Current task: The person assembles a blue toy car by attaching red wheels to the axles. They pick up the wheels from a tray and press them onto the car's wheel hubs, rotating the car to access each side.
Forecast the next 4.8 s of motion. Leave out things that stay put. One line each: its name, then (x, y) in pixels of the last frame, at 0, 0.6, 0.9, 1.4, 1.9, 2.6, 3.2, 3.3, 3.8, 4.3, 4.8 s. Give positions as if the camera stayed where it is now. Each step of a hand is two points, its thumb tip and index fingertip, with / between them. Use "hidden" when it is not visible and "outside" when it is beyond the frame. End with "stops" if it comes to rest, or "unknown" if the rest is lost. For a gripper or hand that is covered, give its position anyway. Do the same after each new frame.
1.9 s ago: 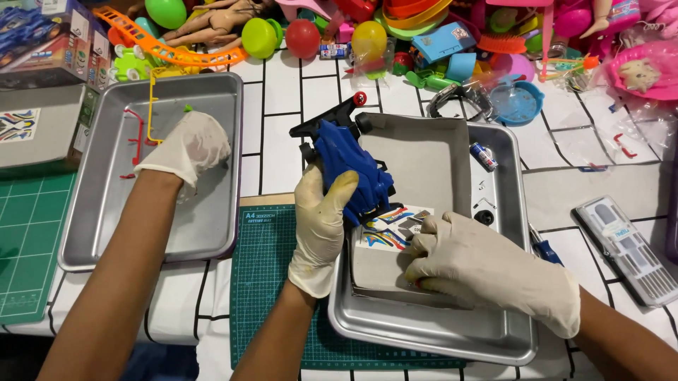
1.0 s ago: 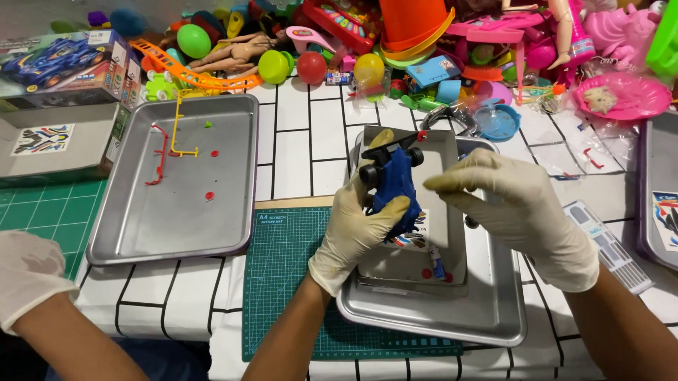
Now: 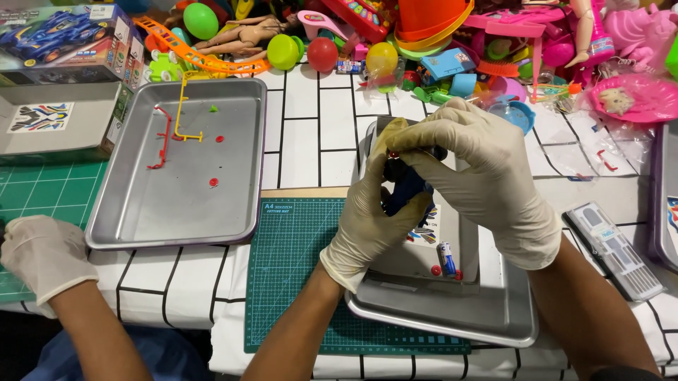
blue toy car: (408, 185) (402, 188) (402, 189) (403, 189) (404, 190) (400, 191) (401, 191) (402, 191) (407, 176) (377, 161) (372, 161)
small red wheel: (392, 155) hidden hidden hidden hidden hidden hidden (392, 152) (382, 139) (330, 124) (323, 131)
left hand: (428, 191)/(406, 133) (427, 192)/(394, 126) (426, 192)/(395, 124) (428, 193)/(398, 125) (427, 188)/(396, 128) (423, 190)/(393, 123) (429, 186)/(395, 124) (428, 186)/(391, 124) (423, 183)/(375, 115) (380, 163)/(342, 129) (379, 168)/(333, 123)
right hand: (400, 139)/(393, 137) (400, 138)/(385, 134) (393, 146)/(384, 132) (400, 142)/(390, 132) (396, 140)/(392, 128) (391, 142)/(391, 130) (400, 141)/(392, 131) (395, 139)/(392, 127) (417, 132)/(423, 112) (440, 253)/(439, 246) (438, 251)/(462, 256)

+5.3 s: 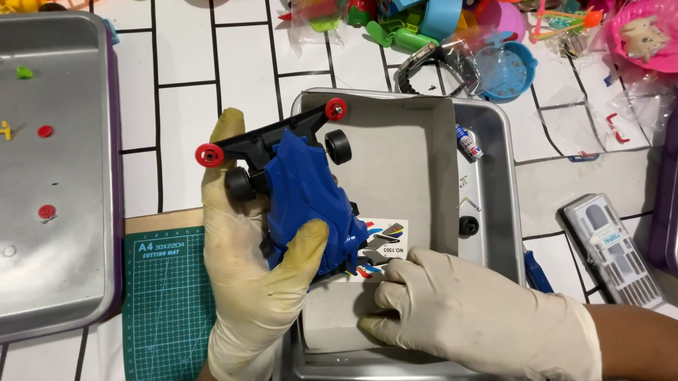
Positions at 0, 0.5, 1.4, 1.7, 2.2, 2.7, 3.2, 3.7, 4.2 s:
blue toy car: (307, 199) (313, 207) (308, 232) (298, 260) (317, 232) (318, 257) (315, 266) (321, 251) (315, 259)
small red wheel: (210, 156) (228, 151) (235, 159) (234, 188) (265, 175) (277, 208) (276, 213) (289, 205) (283, 208)
left hand: (323, 219)/(226, 126) (326, 224)/(237, 120) (328, 247)/(216, 125) (333, 285)/(209, 138) (351, 243)/(270, 143) (358, 260)/(265, 183) (355, 256)/(265, 200) (365, 255)/(280, 176) (361, 258)/(272, 179)
right hand: (384, 317)/(364, 317) (384, 300)/(390, 296) (331, 199)/(314, 188) (302, 190)/(294, 185) (287, 224)/(278, 236) (261, 259)/(257, 297) (256, 267)/(250, 306) (244, 284)/(239, 302) (257, 264)/(239, 284)

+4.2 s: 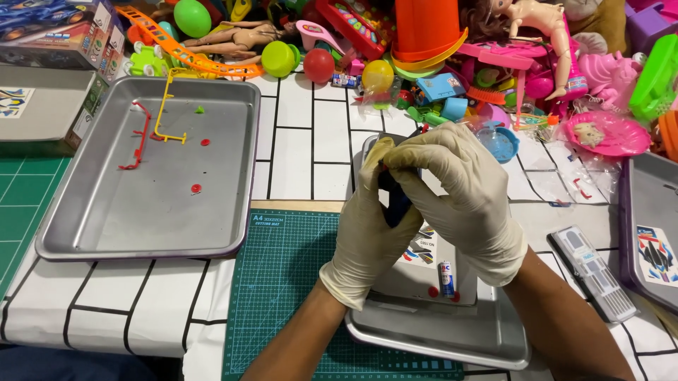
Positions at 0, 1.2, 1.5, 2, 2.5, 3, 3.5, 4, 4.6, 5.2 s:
blue toy car: (396, 196) (396, 197) (397, 199) (396, 199) (396, 202) (396, 202) (399, 200) (397, 207) (417, 190) (402, 187)
small red wheel: (383, 165) (386, 167) (390, 168) (387, 168) (394, 170) (393, 170) (392, 167) (397, 172) (371, 147) (362, 140)
left hand: (420, 201)/(384, 146) (421, 202)/(385, 149) (426, 204)/(390, 153) (423, 199)/(387, 150) (426, 208)/(389, 156) (426, 208)/(391, 151) (425, 201)/(391, 151) (426, 207)/(392, 153) (426, 199)/(383, 137) (408, 193)/(375, 142)
right hand: (396, 156)/(396, 154) (399, 156)/(399, 154) (402, 157)/(404, 156) (398, 157)/(398, 155) (407, 161)/(411, 161) (405, 157)/(411, 156) (408, 165)/(413, 147) (413, 163)/(414, 164) (469, 132)/(477, 116) (448, 202)/(459, 198)

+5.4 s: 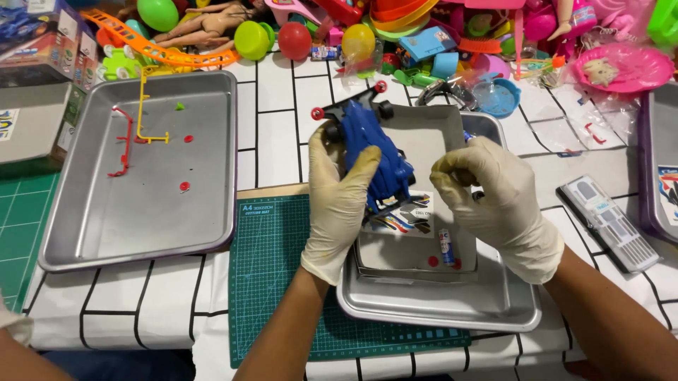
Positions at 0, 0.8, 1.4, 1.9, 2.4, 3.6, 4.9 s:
blue toy car: (373, 153) (358, 142) (369, 144) (373, 146) (375, 146) (346, 137) (351, 141)
small red wheel: (317, 113) (305, 98) (315, 104) (319, 105) (320, 104) (290, 108) (297, 106)
small red wheel: (432, 260) (431, 221) (431, 189) (431, 196) (426, 195) (402, 174) (404, 179)
left hand: (382, 147)/(339, 114) (370, 149)/(345, 126) (380, 152)/(357, 131) (384, 153)/(362, 133) (386, 153)/(364, 132) (359, 138)/(336, 130) (368, 141)/(343, 130)
right hand: (435, 168)/(435, 171) (431, 257)/(435, 246) (429, 189)/(427, 180) (430, 197)/(431, 187) (426, 196)/(422, 184) (412, 263)/(401, 258) (421, 266)/(426, 258)

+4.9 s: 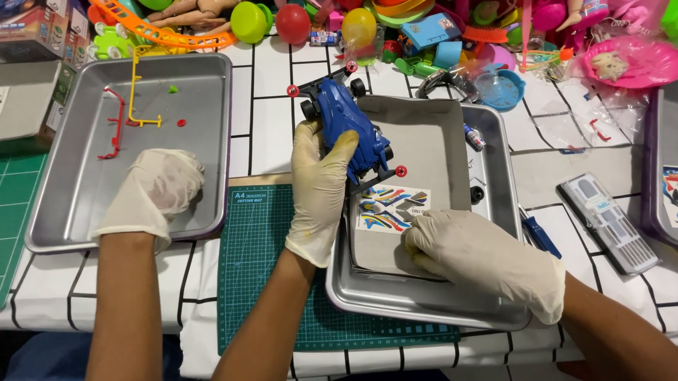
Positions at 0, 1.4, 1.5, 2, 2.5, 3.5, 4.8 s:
blue toy car: (347, 129) (361, 132) (365, 133) (360, 132) (336, 126) (370, 136) (370, 137)
small red wheel: (292, 91) (308, 88) (312, 88) (306, 88) (274, 93) (300, 113) (305, 130)
small red wheel: (400, 170) (409, 181) (411, 184) (408, 182) (393, 165) (437, 170) (428, 163)
left hand: (364, 130)/(339, 118) (377, 135)/(352, 114) (378, 137)/(352, 114) (375, 136)/(348, 114) (352, 127)/(324, 114) (393, 148)/(355, 108) (406, 162)/(378, 136)
right hand: (416, 260)/(421, 252) (422, 210)/(428, 199) (424, 209)/(429, 195) (425, 185)/(418, 175) (404, 223)/(398, 209) (461, 153)/(478, 158) (439, 169)/(445, 158)

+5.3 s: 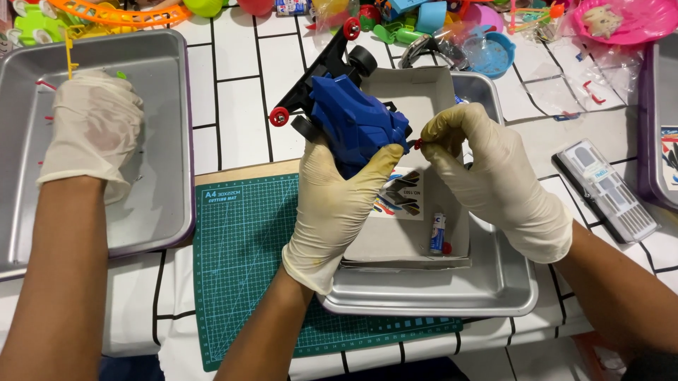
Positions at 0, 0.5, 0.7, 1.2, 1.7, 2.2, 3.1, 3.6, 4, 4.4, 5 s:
blue toy car: (354, 119) (357, 119) (359, 121) (359, 122) (356, 121) (345, 117) (350, 120) (347, 118) (340, 117) stops
small red wheel: (279, 116) (283, 117) (287, 119) (290, 122) (286, 119) (267, 111) (276, 113) (269, 111) (257, 109) stops
left hand: (395, 146)/(360, 106) (397, 145)/(363, 105) (399, 147)/(372, 110) (399, 148)/(371, 109) (398, 148)/(368, 108) (390, 143)/(357, 106) (394, 144)/(364, 111) (393, 146)/(360, 108) (384, 140)/(350, 100) stops
right hand: (432, 148)/(434, 134) (431, 149)/(430, 129) (432, 147)/(431, 128) (437, 144)/(435, 123) (433, 145)/(434, 129) (435, 138)/(433, 138) (432, 137)/(426, 138) (426, 138)/(423, 131) (430, 134)/(423, 130) stops

